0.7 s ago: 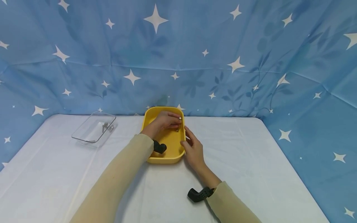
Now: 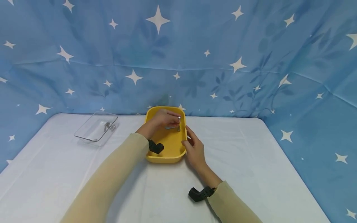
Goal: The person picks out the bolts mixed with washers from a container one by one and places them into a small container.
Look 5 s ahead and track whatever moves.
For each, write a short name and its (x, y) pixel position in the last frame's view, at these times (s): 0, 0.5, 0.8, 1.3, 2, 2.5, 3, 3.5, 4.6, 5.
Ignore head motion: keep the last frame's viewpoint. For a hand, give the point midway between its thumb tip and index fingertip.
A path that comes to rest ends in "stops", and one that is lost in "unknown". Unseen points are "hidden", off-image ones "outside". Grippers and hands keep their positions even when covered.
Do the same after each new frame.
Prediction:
small silver bolt: (180, 118) (170, 114) (157, 111) (139, 111) (122, 110) (107, 114) (105, 118) (108, 121) (108, 123) (105, 125)
left hand: (183, 119) (173, 113) (162, 110) (143, 109) (126, 110) (111, 113) (108, 118) (110, 123) stops

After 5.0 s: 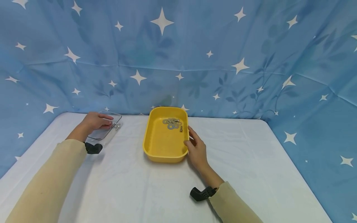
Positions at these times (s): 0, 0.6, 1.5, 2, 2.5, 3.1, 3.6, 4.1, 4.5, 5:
small silver bolt: (109, 124) (103, 129) stops
left hand: (114, 121) (129, 109) (161, 112) (176, 112) (183, 116) (184, 121) (183, 124) (184, 125) stops

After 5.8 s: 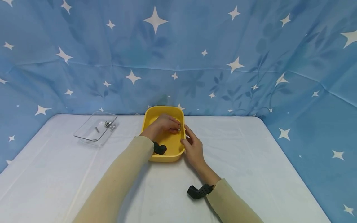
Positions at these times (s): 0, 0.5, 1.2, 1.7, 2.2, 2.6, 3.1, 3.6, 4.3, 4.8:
small silver bolt: (179, 127) (174, 122) (156, 116) (140, 114) (123, 112) (114, 112) (107, 117) (106, 123) (106, 125) (107, 126)
left hand: (183, 126) (177, 120) (159, 114) (143, 111) (126, 109) (116, 110) (109, 115) (108, 121) (108, 125) (108, 126)

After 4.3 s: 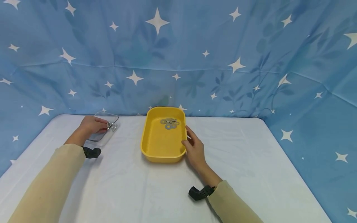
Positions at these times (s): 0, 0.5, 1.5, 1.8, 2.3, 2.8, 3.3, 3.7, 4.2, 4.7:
small silver bolt: (108, 126) (109, 126) (103, 128) stops
left hand: (110, 126) (110, 126) (110, 115) (121, 108) (148, 107) (169, 112) (176, 115) (176, 116) (175, 116) (176, 119)

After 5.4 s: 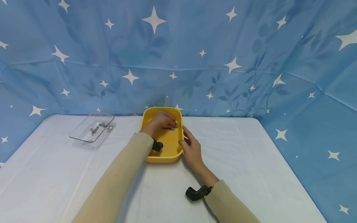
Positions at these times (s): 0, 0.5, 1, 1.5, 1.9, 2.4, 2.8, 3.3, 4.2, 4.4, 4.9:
small silver bolt: (176, 123) (177, 124) (177, 124) (178, 124) (178, 124) (177, 123) (168, 119) (153, 115) (113, 118) (107, 120) (102, 125)
left hand: (178, 122) (180, 124) (180, 122) (181, 122) (181, 121) (180, 120) (172, 116) (156, 112) (116, 113) (110, 115) (106, 122)

